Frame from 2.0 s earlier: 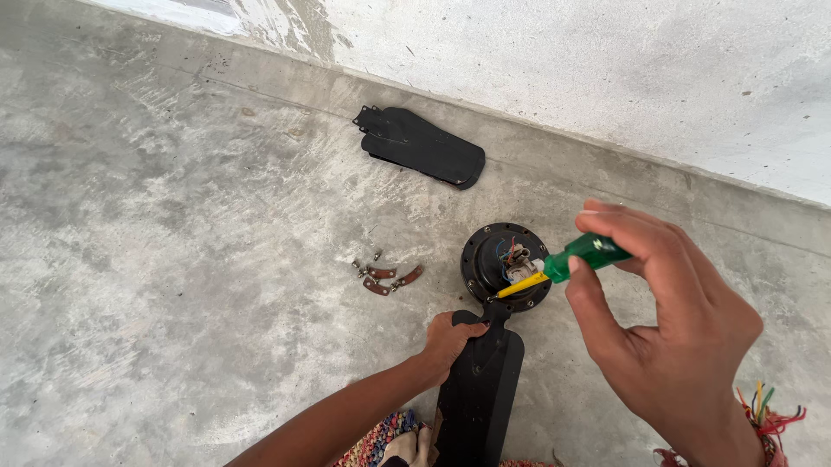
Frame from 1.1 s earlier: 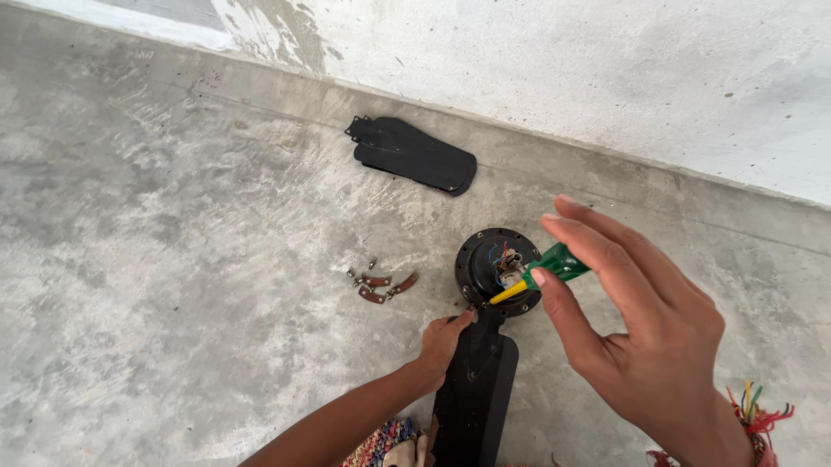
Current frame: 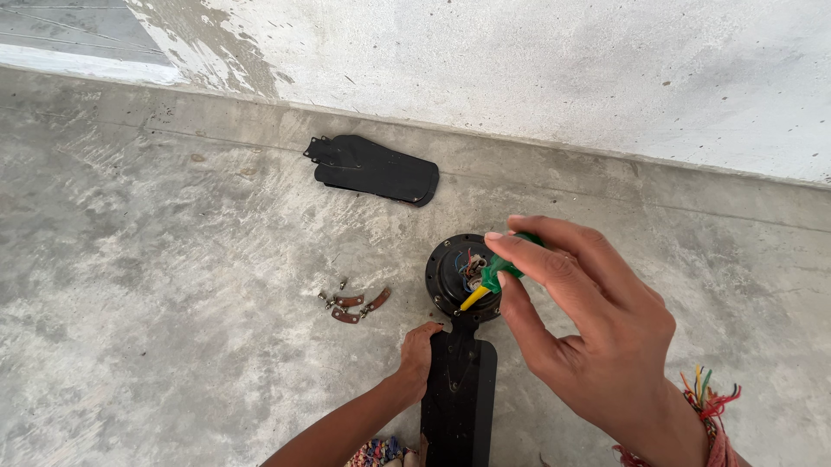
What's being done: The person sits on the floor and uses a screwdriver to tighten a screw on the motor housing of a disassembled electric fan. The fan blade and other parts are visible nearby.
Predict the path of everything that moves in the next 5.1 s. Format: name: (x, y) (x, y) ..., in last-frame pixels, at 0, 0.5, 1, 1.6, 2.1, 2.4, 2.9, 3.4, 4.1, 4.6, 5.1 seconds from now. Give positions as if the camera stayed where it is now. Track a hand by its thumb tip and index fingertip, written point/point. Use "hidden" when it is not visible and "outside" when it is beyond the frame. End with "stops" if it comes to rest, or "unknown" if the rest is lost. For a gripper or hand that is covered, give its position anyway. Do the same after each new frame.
green and yellow screwdriver: (492, 279) (485, 281) (486, 282) (479, 285) (487, 283) (489, 283) (487, 284) (482, 287) (477, 288) (475, 284) (465, 290)
left hand: (437, 327)/(445, 329) (438, 319)/(440, 322) (434, 316)/(429, 324) (435, 317)/(434, 321) (435, 320)/(446, 330) (438, 318)/(453, 332) (454, 331)/(455, 325) stops
right hand: (501, 274)/(497, 239) (487, 282)/(489, 238) (497, 272)/(496, 224) (484, 274)/(484, 226) (496, 267)/(497, 231) (498, 266)/(496, 231) (499, 268)/(496, 234) (487, 276)/(492, 234) (478, 279)/(484, 231) (481, 282)/(484, 233) (460, 296)/(461, 243)

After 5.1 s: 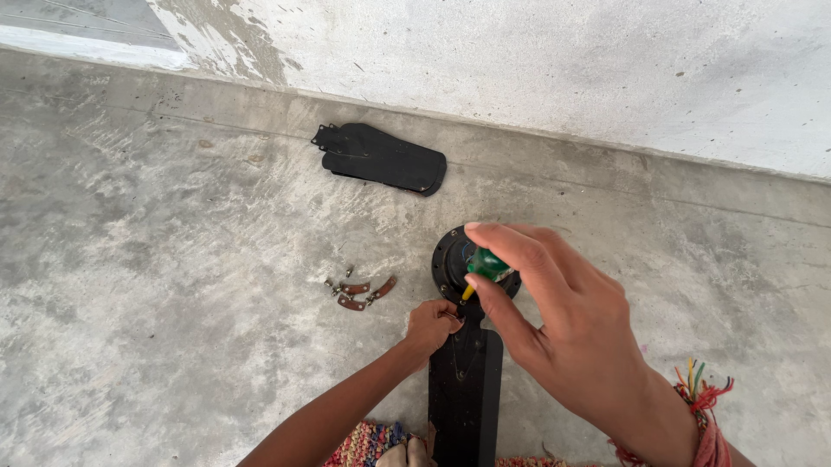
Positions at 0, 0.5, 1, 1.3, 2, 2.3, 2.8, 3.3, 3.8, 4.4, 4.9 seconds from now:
green and yellow screwdriver: (478, 274) (487, 268) (486, 264) (491, 267) (494, 269) (498, 269) (495, 268) (494, 275) (515, 303) (517, 340) (533, 281)
black fan blade with a chipped edge: (465, 388) (467, 387) (465, 387) (465, 387) (463, 388) (463, 387) (462, 386) (463, 388) (484, 404) stops
left hand: (458, 325)/(463, 319) (458, 324)/(465, 317) (459, 324)/(465, 317) (459, 324)/(465, 316) (459, 323)/(464, 316) (458, 323)/(464, 317) (458, 322)/(463, 317) (459, 320)/(459, 315) (427, 310)/(421, 293) (448, 321)/(461, 236) (539, 288)/(542, 155)
right hand: (472, 281)/(475, 227) (492, 262)/(491, 206) (497, 261)/(499, 207) (492, 261)/(491, 215) (500, 261)/(506, 217) (502, 259)/(513, 211) (502, 258)/(506, 216) (503, 267)/(506, 232) (521, 301)/(530, 259) (513, 339)/(517, 298) (534, 255)/(530, 218)

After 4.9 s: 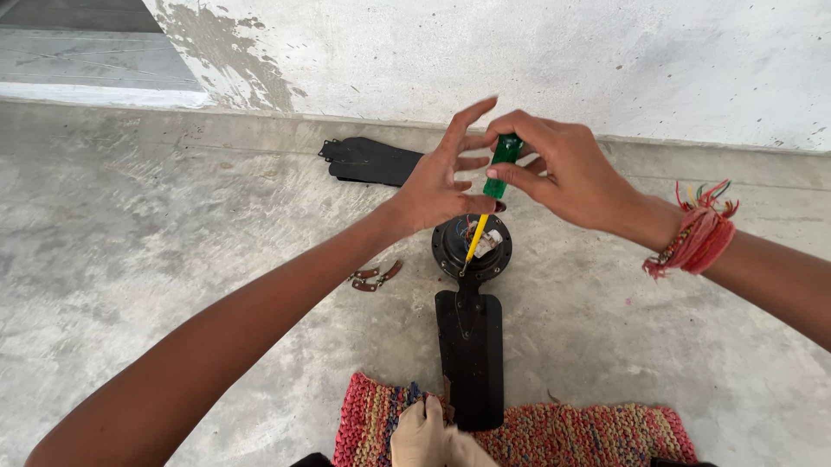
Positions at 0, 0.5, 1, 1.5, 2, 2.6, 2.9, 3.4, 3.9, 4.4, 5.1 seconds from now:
green and yellow screwdriver: (492, 195) (491, 175) (492, 174) (484, 184) (478, 181) (472, 170) (469, 169) (465, 165) (464, 197) (469, 175) (475, 167)
black fan blade with a chipped edge: (470, 353) (470, 353) (470, 353) (470, 353) (470, 353) (470, 353) (470, 353) (470, 353) (456, 319) stops
left hand: (502, 213)/(493, 105) (489, 159)/(513, 100) (486, 157)/(497, 99) (478, 167)/(480, 111) (477, 174)/(480, 113) (475, 162)/(483, 115) (474, 156)/(492, 118) (476, 157)/(497, 112) (500, 148)/(511, 114) (502, 139)/(500, 98) (500, 145)/(499, 106)
right hand: (489, 172)/(484, 143) (500, 152)/(488, 116) (494, 146)/(483, 109) (486, 155)/(476, 118) (478, 155)/(467, 121) (478, 147)/(469, 108) (477, 149)/(481, 109) (498, 187)/(514, 167) (477, 304)/(493, 298) (476, 308)/(466, 311) (467, 313)/(477, 287)

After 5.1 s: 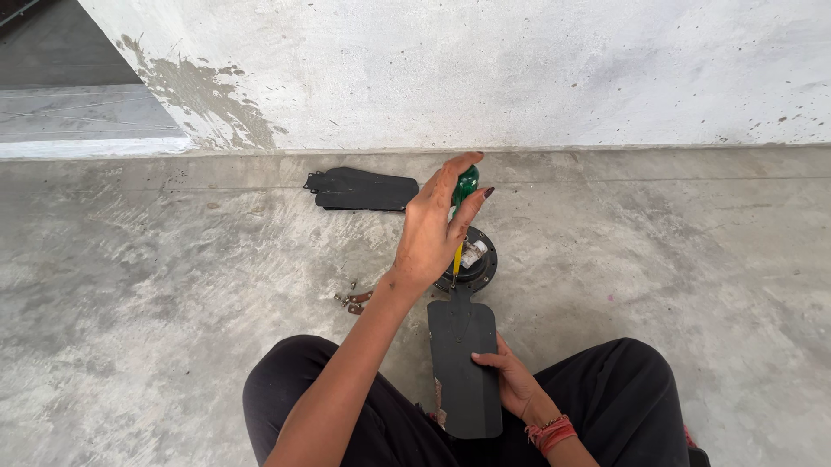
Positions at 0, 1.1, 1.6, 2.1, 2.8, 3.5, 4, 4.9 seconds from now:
green and yellow screwdriver: (464, 218) (460, 208) (459, 211) (469, 185) (472, 180) (464, 203) (460, 183) (458, 197)
left hand: (486, 193)/(479, 156) (491, 203)/(485, 165) (487, 201)/(486, 175) (486, 204)/(492, 171) (489, 202)/(499, 169) (488, 200)/(482, 162) (479, 201)/(491, 170) (488, 205)/(489, 172)

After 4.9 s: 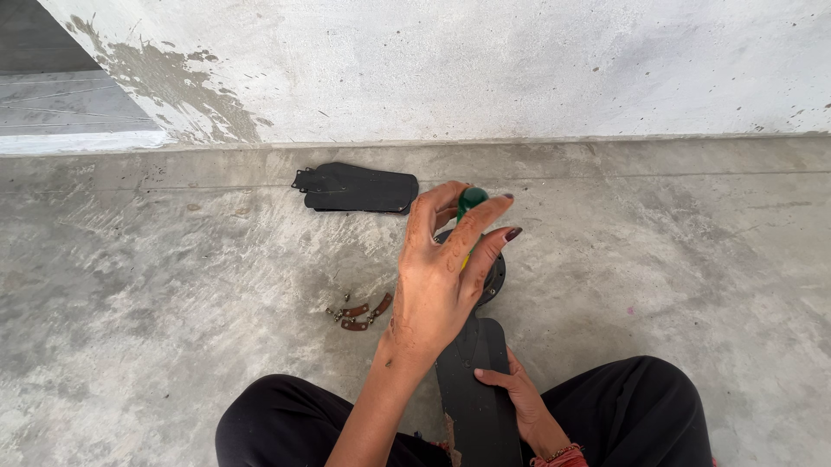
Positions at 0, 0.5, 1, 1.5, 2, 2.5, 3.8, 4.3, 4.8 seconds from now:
green and yellow screwdriver: (469, 227) (468, 207) (486, 222) (471, 246) (474, 225) (480, 222) (463, 228) stops
left hand: (506, 236)/(508, 200) (501, 223)/(504, 187) (494, 231)/(504, 191) (510, 237)/(501, 203) (491, 226)/(494, 182) (484, 230)/(502, 193) (481, 226)/(489, 184) (489, 230)/(498, 198) (484, 241)/(501, 191)

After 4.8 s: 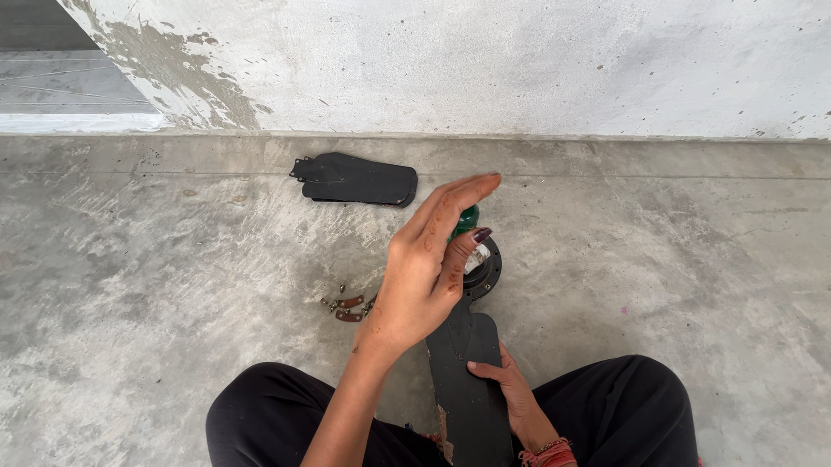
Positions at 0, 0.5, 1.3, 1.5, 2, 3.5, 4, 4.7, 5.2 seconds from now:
green and yellow screwdriver: (464, 224) (476, 232) (488, 243) (487, 244) (491, 248) (461, 238) (466, 234) (460, 235) (469, 232)
left hand: (480, 235)/(499, 185) (482, 247)/(518, 207) (490, 261)/(531, 229) (488, 266)/(531, 233) (503, 262)/(534, 240) (502, 239)/(491, 204) (498, 234)/(492, 202) (475, 218)/(498, 184) (502, 241)/(512, 187)

